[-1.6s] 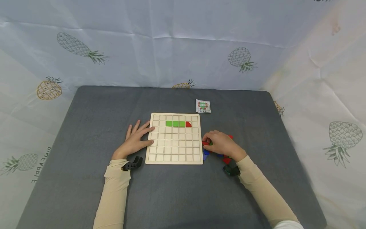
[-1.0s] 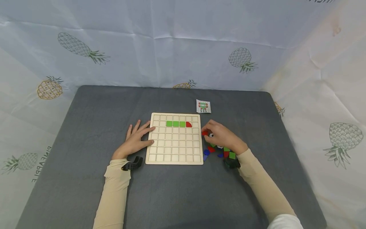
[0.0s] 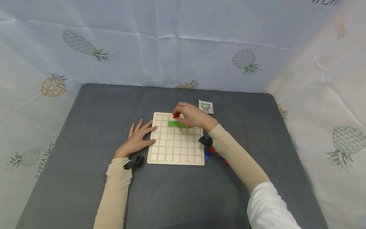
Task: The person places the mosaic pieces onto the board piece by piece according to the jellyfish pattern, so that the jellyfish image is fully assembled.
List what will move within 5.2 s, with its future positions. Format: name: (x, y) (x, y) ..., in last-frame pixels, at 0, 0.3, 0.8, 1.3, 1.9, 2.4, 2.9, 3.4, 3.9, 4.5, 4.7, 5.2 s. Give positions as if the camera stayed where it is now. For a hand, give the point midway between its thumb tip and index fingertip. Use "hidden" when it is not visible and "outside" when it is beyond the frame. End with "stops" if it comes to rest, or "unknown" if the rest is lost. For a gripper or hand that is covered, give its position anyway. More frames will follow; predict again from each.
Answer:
red quarter-circle tile: (176, 116) (167, 116) (163, 121) stops
right hand: (174, 118) (165, 119) (161, 124) (161, 125) (162, 126) (170, 118) (194, 113) (210, 123) (219, 130) (221, 139) stops

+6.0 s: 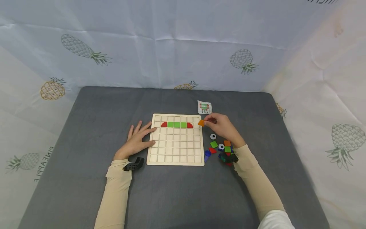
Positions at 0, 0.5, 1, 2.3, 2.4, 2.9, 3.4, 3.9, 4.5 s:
orange square tile: (201, 123) (192, 128) (190, 131) stops
right hand: (205, 123) (194, 128) (191, 130) (207, 124) (210, 122) (222, 123) (222, 133) (212, 138) (217, 137)

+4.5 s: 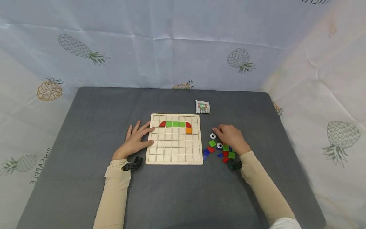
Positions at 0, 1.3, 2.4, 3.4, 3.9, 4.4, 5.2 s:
round white eye tile: (213, 135) (213, 134) (208, 128) (185, 127) (181, 129) stops
right hand: (215, 136) (213, 136) (208, 130) (183, 129) (181, 131) (181, 131) (197, 127)

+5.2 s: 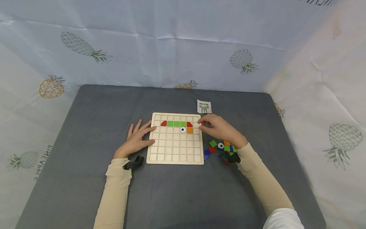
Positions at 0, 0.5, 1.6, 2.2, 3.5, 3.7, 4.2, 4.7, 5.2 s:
round white eye tile: (221, 146) (221, 146) (221, 146) (220, 145) (189, 115) (183, 116) (172, 121) (169, 127) (170, 130)
right hand: (199, 127) (214, 136) (221, 148) (221, 147) (189, 116) (182, 116) (171, 119) (167, 124) (167, 128)

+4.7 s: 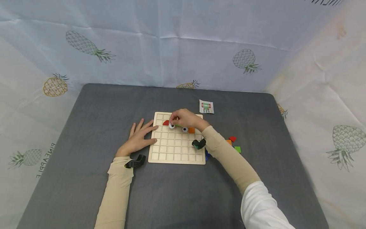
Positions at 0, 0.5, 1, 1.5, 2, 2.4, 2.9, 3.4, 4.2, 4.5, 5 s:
orange square tile: hidden hidden hidden hidden (229, 143) (229, 143) (229, 143) (229, 143) (229, 142) (229, 142) (225, 135)
right hand: (169, 124) (169, 127) (169, 128) (177, 118) (197, 119) (209, 122) (223, 124) (234, 128) (230, 141) (230, 144) (227, 136)

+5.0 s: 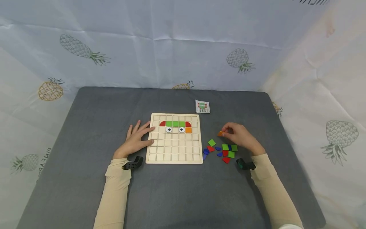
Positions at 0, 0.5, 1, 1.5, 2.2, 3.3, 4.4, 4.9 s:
orange square tile: (221, 134) (194, 113) (173, 110) (164, 121) (162, 128) stops
right hand: (223, 135) (196, 113) (174, 109) (163, 120) (160, 126) (160, 128) (213, 120) (223, 128)

